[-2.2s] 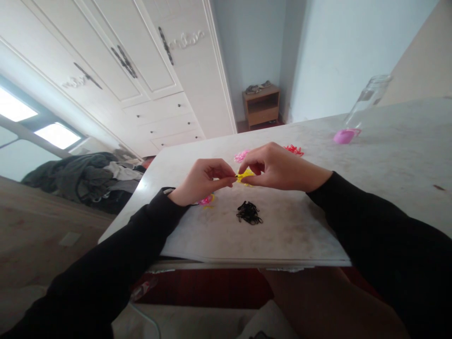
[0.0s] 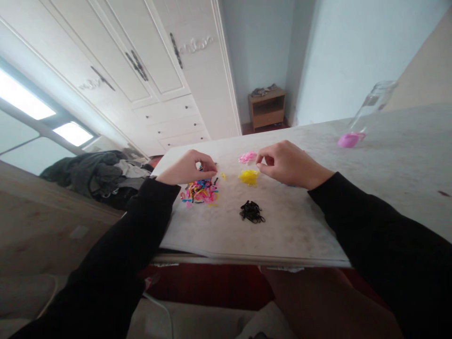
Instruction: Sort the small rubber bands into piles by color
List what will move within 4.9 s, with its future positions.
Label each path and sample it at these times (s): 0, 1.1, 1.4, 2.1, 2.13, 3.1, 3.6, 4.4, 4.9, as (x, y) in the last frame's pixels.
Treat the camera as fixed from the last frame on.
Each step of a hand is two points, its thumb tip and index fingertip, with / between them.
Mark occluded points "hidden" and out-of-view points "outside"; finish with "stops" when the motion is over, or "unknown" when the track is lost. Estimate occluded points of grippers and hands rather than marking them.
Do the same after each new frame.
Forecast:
yellow rubber band: (224, 176) (224, 176) (224, 176) (216, 174) (216, 174) (231, 170) (242, 168) (244, 172) hidden
left hand: (216, 173)/(214, 175) (216, 170)/(218, 166) (221, 171)/(222, 172) (212, 169)/(216, 171) (212, 169)/(216, 171) (241, 172)/(238, 166) (240, 170)/(238, 164) (240, 166)/(231, 161) (244, 176)/(237, 166)
right hand: (261, 165)/(257, 167) (261, 167)/(257, 169) (260, 167)/(257, 170) (261, 168)/(258, 171) (261, 168)/(258, 171) (234, 173)/(247, 180) (245, 169)/(250, 178) (247, 168)/(250, 172) (245, 169)/(244, 173)

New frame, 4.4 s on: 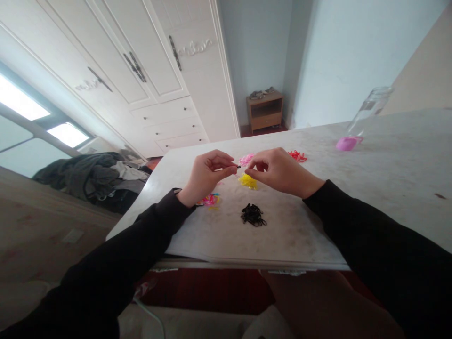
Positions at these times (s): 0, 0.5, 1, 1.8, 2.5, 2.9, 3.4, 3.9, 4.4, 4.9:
black rubber band: (237, 167) (241, 173) (250, 209) hidden hidden hidden hidden hidden hidden hidden
pink rubber band: hidden hidden (235, 181) (238, 166) (249, 160) hidden hidden hidden hidden hidden
left hand: (241, 169)/(232, 164) (245, 179)/(238, 169) (241, 177)/(234, 167) (236, 168)/(229, 164) (228, 164)/(225, 159) (217, 168)/(217, 164) (208, 183)/(216, 180) (218, 181)/(220, 176) (221, 183)/(224, 178) (234, 179)/(230, 168)
right hand: (247, 171)/(250, 175) (246, 172)/(245, 176) (255, 208)/(254, 212) (247, 174)/(244, 173) (253, 162)/(251, 159) (265, 156)/(263, 157) (264, 157)/(263, 160) (264, 158)/(263, 161) (264, 158)/(263, 162) (243, 177)/(244, 179)

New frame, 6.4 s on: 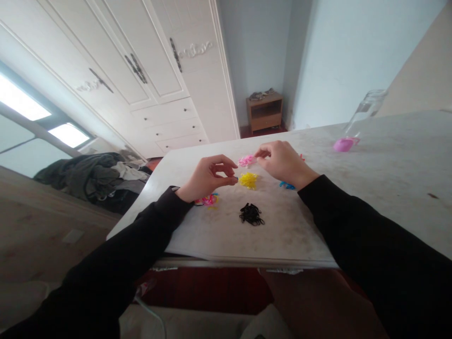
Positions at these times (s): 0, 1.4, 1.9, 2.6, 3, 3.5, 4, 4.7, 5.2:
blue rubber band: hidden (247, 165) (256, 159) (292, 178) hidden hidden hidden hidden hidden
black rubber band: (237, 181) (244, 194) (248, 205) hidden hidden hidden hidden hidden hidden
left hand: (239, 182)/(234, 171) (245, 195)/(240, 190) (248, 204)/(248, 202) (226, 170)/(225, 170) (217, 164)/(216, 165) (213, 174)/(213, 173) (213, 179)/(217, 176) (209, 185)/(217, 181) (210, 182)/(217, 178)
right hand: (259, 159)/(253, 159) (253, 166)/(249, 167) (258, 160)/(260, 161) (292, 182)/(298, 176) (284, 165)/(287, 163) (288, 163)/(289, 163) (289, 163)/(289, 165) (289, 165)/(290, 167) (290, 166)/(290, 168)

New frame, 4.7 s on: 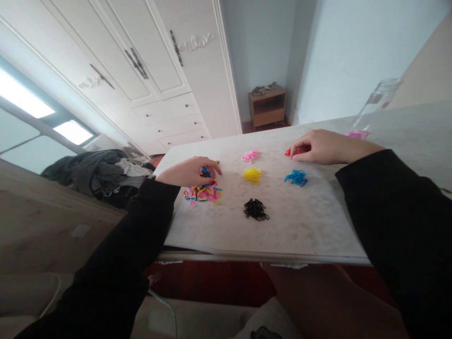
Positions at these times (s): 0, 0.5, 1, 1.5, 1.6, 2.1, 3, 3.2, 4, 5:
pink rubber band: hidden hidden hidden hidden hidden hidden (230, 170) (231, 171) (251, 156) hidden
yellow rubber band: hidden hidden hidden hidden hidden hidden hidden hidden (237, 168) (252, 168)
left hand: (213, 180)/(221, 177) (214, 178)/(220, 173) (216, 181)/(223, 177) (218, 177)/(223, 173) (219, 179)/(223, 174) (220, 183)/(223, 177) (229, 169)/(227, 162) (230, 169)/(227, 161) (238, 171)/(232, 161) (240, 174)/(235, 152)
right hand: (294, 160)/(295, 162) (295, 161)/(295, 163) (293, 162)/(295, 164) (293, 163)/(295, 165) (293, 162)/(295, 165) (292, 163)/(295, 165) (246, 182)/(235, 181) (243, 183)/(231, 180) (258, 160)/(252, 156) (256, 164)/(253, 167)

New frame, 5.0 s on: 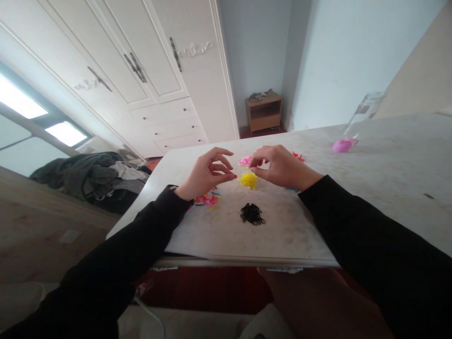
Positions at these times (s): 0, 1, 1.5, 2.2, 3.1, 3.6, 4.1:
red rubber band: (235, 176) (238, 181) (292, 142) hidden hidden hidden hidden
left hand: (237, 179)/(232, 157) (238, 183)/(235, 160) (228, 172)/(226, 159) (218, 167)/(218, 159) (218, 186)/(224, 181) (217, 192)/(226, 187) (217, 194)/(225, 190)
right hand: (253, 169)/(250, 172) (242, 181)/(240, 185) (298, 143)/(297, 146) (306, 148)/(301, 149) (303, 152)/(298, 154) (302, 154)/(298, 157) (302, 155)/(298, 158)

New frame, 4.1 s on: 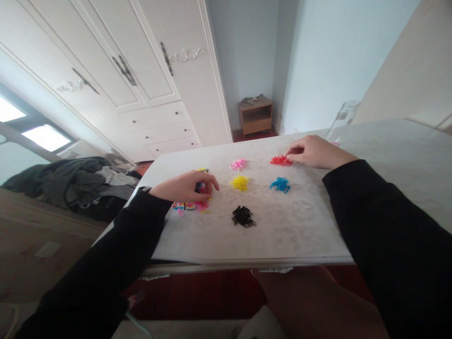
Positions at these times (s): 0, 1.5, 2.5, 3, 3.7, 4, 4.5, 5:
yellow rubber band: hidden (217, 186) (236, 183) (241, 180) hidden hidden hidden hidden
blue rubber band: hidden hidden (227, 183) (227, 183) (230, 185) (234, 183) (281, 175) hidden
left hand: (208, 198)/(217, 194) (219, 189)/(217, 182) (229, 184)/(224, 174) (231, 184)/(225, 173) (231, 188)/(228, 175) stops
right hand: (290, 158)/(286, 161) (287, 156)/(283, 159) (241, 181)/(241, 185) (246, 179)/(243, 182) (233, 185)/(235, 190) (241, 184)/(241, 188) (281, 174)/(288, 174) (282, 178)/(286, 177)

